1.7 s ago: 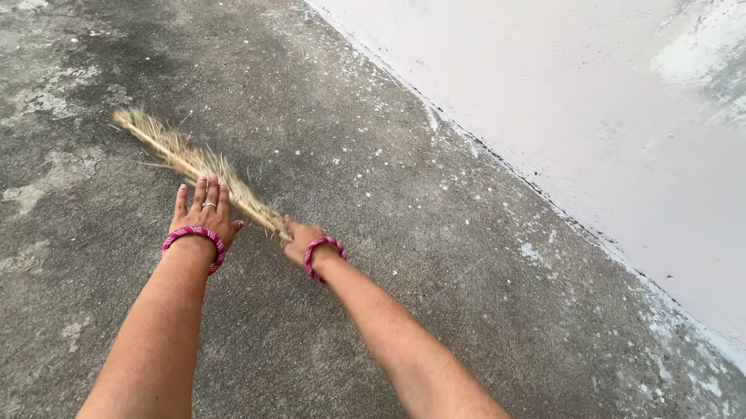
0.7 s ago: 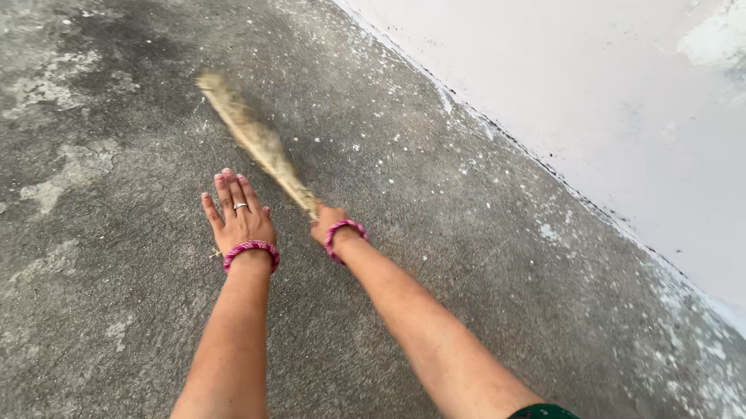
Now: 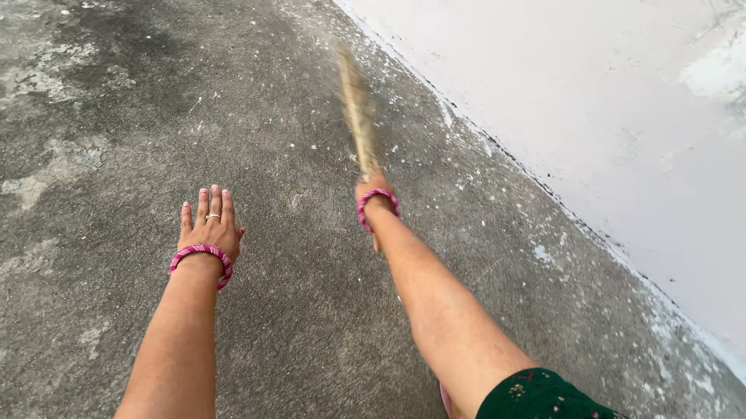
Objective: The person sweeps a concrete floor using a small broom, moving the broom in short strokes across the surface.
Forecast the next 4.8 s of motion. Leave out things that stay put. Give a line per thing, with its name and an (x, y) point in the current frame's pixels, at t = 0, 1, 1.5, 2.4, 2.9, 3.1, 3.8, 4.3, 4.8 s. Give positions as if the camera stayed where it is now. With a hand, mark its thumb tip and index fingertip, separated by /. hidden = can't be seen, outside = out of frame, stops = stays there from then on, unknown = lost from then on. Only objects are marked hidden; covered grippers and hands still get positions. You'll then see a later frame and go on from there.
small straw hand broom: (364, 137) (257, 105) (405, 163) (203, 138) (293, 130) (218, 133) (307, 107) (257, 128) (219, 82)
left hand: (241, 222)/(226, 189) (205, 203)/(173, 170) (219, 200)/(189, 170) (183, 190)/(194, 160) (170, 180)/(178, 146) (153, 184)/(157, 149) (139, 189)/(136, 154) (192, 197)/(161, 165) (151, 190)/(153, 157)
right hand: (365, 181)/(374, 173) (293, 163)/(295, 140) (390, 198)/(396, 199) (272, 186)/(271, 161) (314, 187)/(321, 165) (268, 191)/(266, 168) (319, 158)/(326, 149) (287, 186)/(289, 164) (259, 149)/(260, 127)

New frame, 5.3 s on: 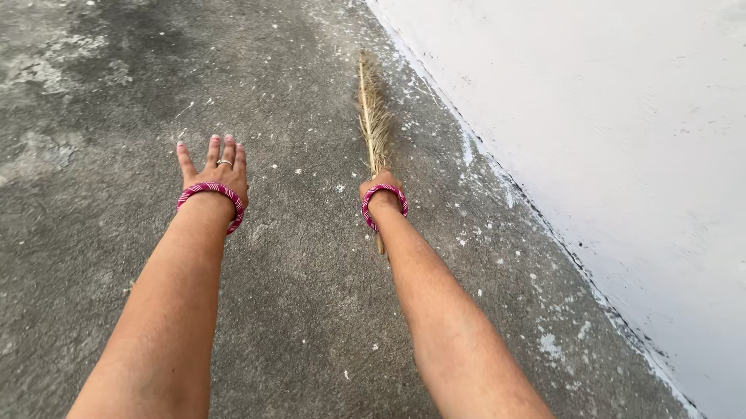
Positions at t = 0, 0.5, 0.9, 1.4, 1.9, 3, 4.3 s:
small straw hand broom: (375, 142) (293, 141) (272, 104) (376, 137) (167, 123) (160, 118) (178, 108)
left hand: (231, 177)/(238, 144) (214, 169)/(225, 141) (203, 155)/(192, 118) (253, 160)/(242, 130) (201, 156)/(201, 124) (184, 173)/(150, 140) (182, 162)/(149, 131)
right hand: (372, 186)/(380, 178) (312, 201)/(315, 184) (315, 178)/(321, 159) (379, 184)/(384, 171) (265, 189)/(265, 170) (221, 169)/(217, 152) (255, 162)/(247, 140)

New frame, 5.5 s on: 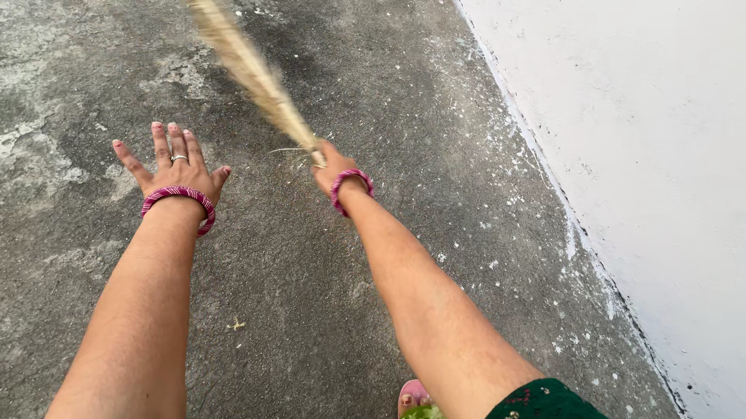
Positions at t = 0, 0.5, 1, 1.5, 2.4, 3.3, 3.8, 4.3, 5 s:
small straw hand broom: (275, 102) (455, 163) (262, 130) (319, 122) (209, 119) (73, 194) (154, 159) outside outside
left hand: (225, 169)/(189, 132) (249, 182)/(216, 149) (246, 173)/(210, 140) (225, 168)/(190, 144) (146, 206)/(108, 184) (64, 223)/(31, 200) (87, 232)/(59, 211) (38, 276)/(9, 241) outside
right hand: (314, 168)/(315, 145) (434, 192)/(445, 182) (306, 195)/(304, 168) (324, 183)/(334, 164) (243, 195)/(249, 175) (185, 247)/(184, 227) (214, 200)/(219, 189) (125, 300)/(114, 279) (125, 263)/(126, 235)

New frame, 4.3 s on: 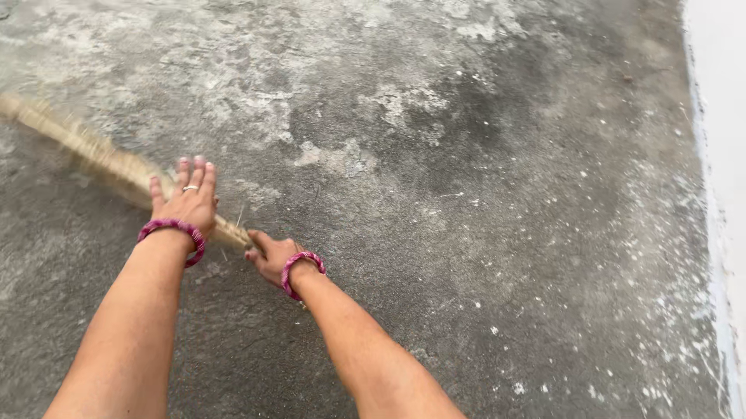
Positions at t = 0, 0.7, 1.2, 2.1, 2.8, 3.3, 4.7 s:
small straw hand broom: (142, 182) (213, 149) (127, 231) outside outside outside outside
left hand: (209, 198)/(210, 164) (148, 218)/(139, 185) (83, 223)/(81, 187) outside outside outside outside
right hand: (245, 251)/(248, 229) (262, 223)/(274, 201) (230, 266)/(235, 245) (83, 286)/(92, 261) (68, 239)/(82, 220) outside outside

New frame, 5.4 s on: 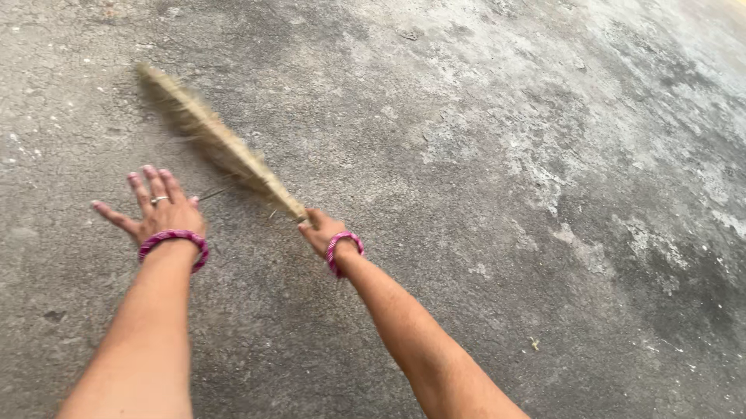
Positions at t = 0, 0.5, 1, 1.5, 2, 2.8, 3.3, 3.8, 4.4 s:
small straw hand broom: (247, 165) (188, 164) (187, 159) (33, 252) (99, 185) outside (11, 160) outside (156, 145)
left hand: (187, 198)/(162, 168) (169, 211)/(130, 191) (110, 226)/(79, 196) (38, 262)/outside outside outside outside outside (57, 234)/(1, 204)
right hand: (301, 227)/(308, 213) (268, 233)/(270, 216) (250, 217)/(256, 199) (165, 274)/(158, 249) (184, 237)/(188, 213) (94, 287)/(86, 267) (113, 212)/(116, 189) (91, 283)/(84, 261) (219, 204)/(226, 187)

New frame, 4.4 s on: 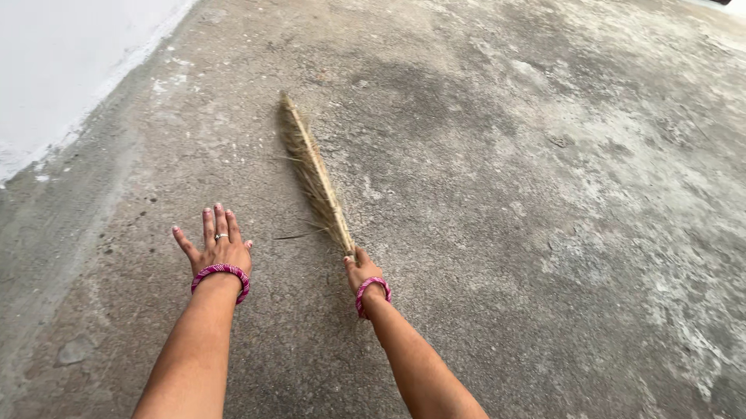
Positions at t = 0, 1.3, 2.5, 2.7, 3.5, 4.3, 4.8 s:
small straw hand broom: (325, 200) (415, 232) (476, 260) (505, 270) (541, 292) (568, 314) (642, 375)
left hand: (245, 241)/(228, 211) (363, 256)/(360, 226) (457, 277)/(455, 247) (465, 284)/(463, 253) (541, 305)/(537, 275) (557, 336)/(553, 304) (577, 373)/(576, 340)
right hand: (348, 258)/(357, 247) (415, 289)/(425, 279) (480, 315)/(484, 308) (507, 328)/(515, 322) (543, 366)/(552, 354) (556, 390)/(577, 381) outside

